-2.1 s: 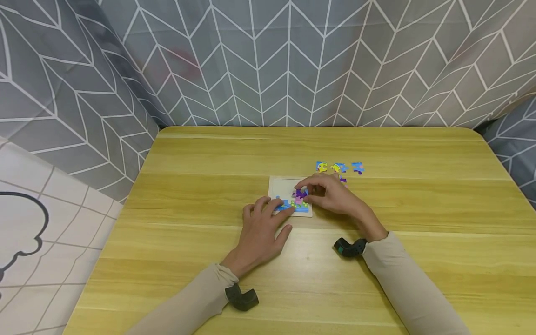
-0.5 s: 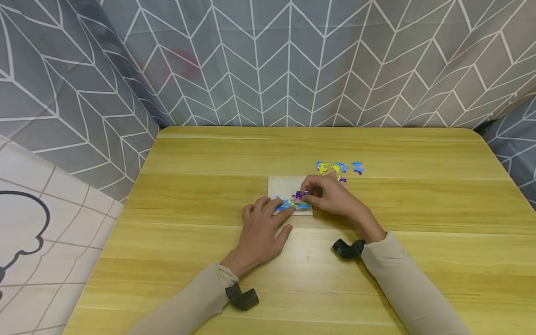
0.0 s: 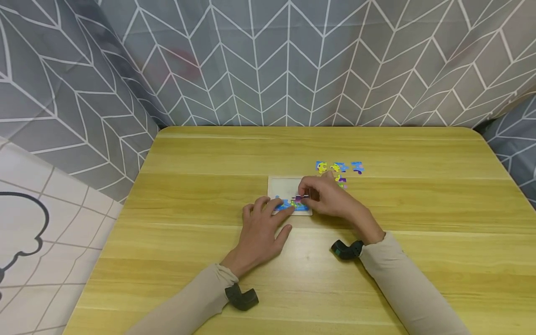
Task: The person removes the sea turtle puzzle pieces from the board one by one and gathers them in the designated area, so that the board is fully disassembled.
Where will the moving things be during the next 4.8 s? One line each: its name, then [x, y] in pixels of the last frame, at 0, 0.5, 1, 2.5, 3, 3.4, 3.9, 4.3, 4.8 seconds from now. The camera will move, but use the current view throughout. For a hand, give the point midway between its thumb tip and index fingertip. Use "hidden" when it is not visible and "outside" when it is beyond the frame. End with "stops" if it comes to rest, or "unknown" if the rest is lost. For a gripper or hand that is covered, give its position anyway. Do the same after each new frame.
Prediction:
purple puzzle piece: [300, 198] [300, 199] [299, 199] [299, 195] [297, 192] [299, 188] [319, 175] [340, 169] [354, 175]
right hand: [300, 200] [299, 202] [298, 202] [300, 195] [298, 194] [301, 189] [320, 173] [342, 167] [357, 172]

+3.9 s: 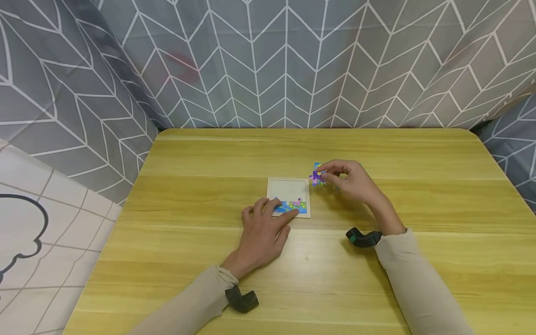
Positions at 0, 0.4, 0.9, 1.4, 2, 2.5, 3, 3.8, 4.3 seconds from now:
purple puzzle piece: [317, 176] [338, 170] [352, 176] [358, 183] stops
right hand: [318, 174] [340, 168] [355, 173] [361, 180] [361, 182] [361, 181] [359, 176] [325, 180] [316, 186]

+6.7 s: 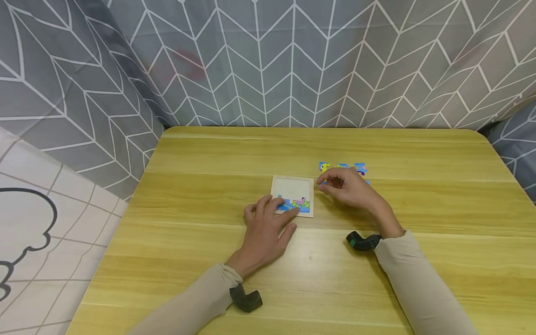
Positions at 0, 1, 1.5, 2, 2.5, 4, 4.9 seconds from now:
blue corner puzzle piece: [281, 207] [281, 207] [281, 207] [278, 204] [279, 203] [299, 188] [328, 191]
left hand: [296, 219] [317, 239] [317, 237] [317, 237] [317, 237] [317, 235] [314, 232]
right hand: [317, 187] [291, 194] [281, 198] [280, 201] [281, 200] [301, 181] [332, 184]

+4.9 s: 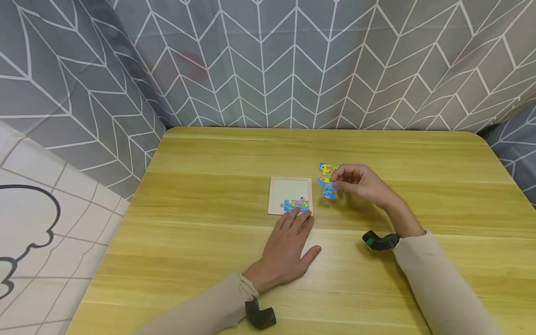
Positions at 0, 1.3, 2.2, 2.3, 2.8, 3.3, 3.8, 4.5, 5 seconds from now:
blue corner puzzle piece: [329, 191] [326, 203] stops
right hand: [332, 184] [324, 195] [317, 193] [315, 194] [309, 194] [299, 193] [288, 200] stops

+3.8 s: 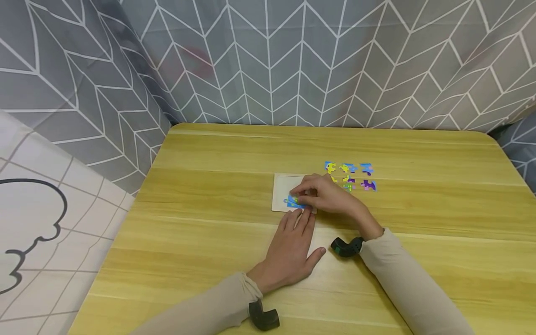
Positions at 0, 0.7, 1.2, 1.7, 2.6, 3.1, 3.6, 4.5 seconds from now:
blue and green puzzle piece: [293, 202] [293, 202] [294, 202] [294, 201] [298, 198] [295, 196] [312, 189] [349, 197]
right hand: [293, 199] [291, 201] [291, 199] [291, 199] [297, 197] [296, 195] [311, 185] [347, 191]

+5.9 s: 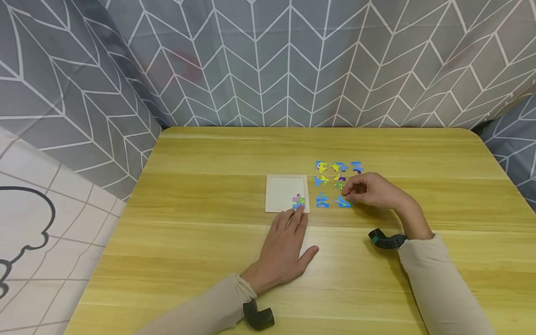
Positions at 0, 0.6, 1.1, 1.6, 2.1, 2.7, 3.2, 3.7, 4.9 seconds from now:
left hand: [310, 230] [310, 230] [310, 230] [287, 210] [268, 202] [276, 208] [278, 211] stops
right hand: [345, 199] [335, 194] [327, 196] [326, 195] [318, 197] [299, 199] [296, 201] [297, 202] [301, 199]

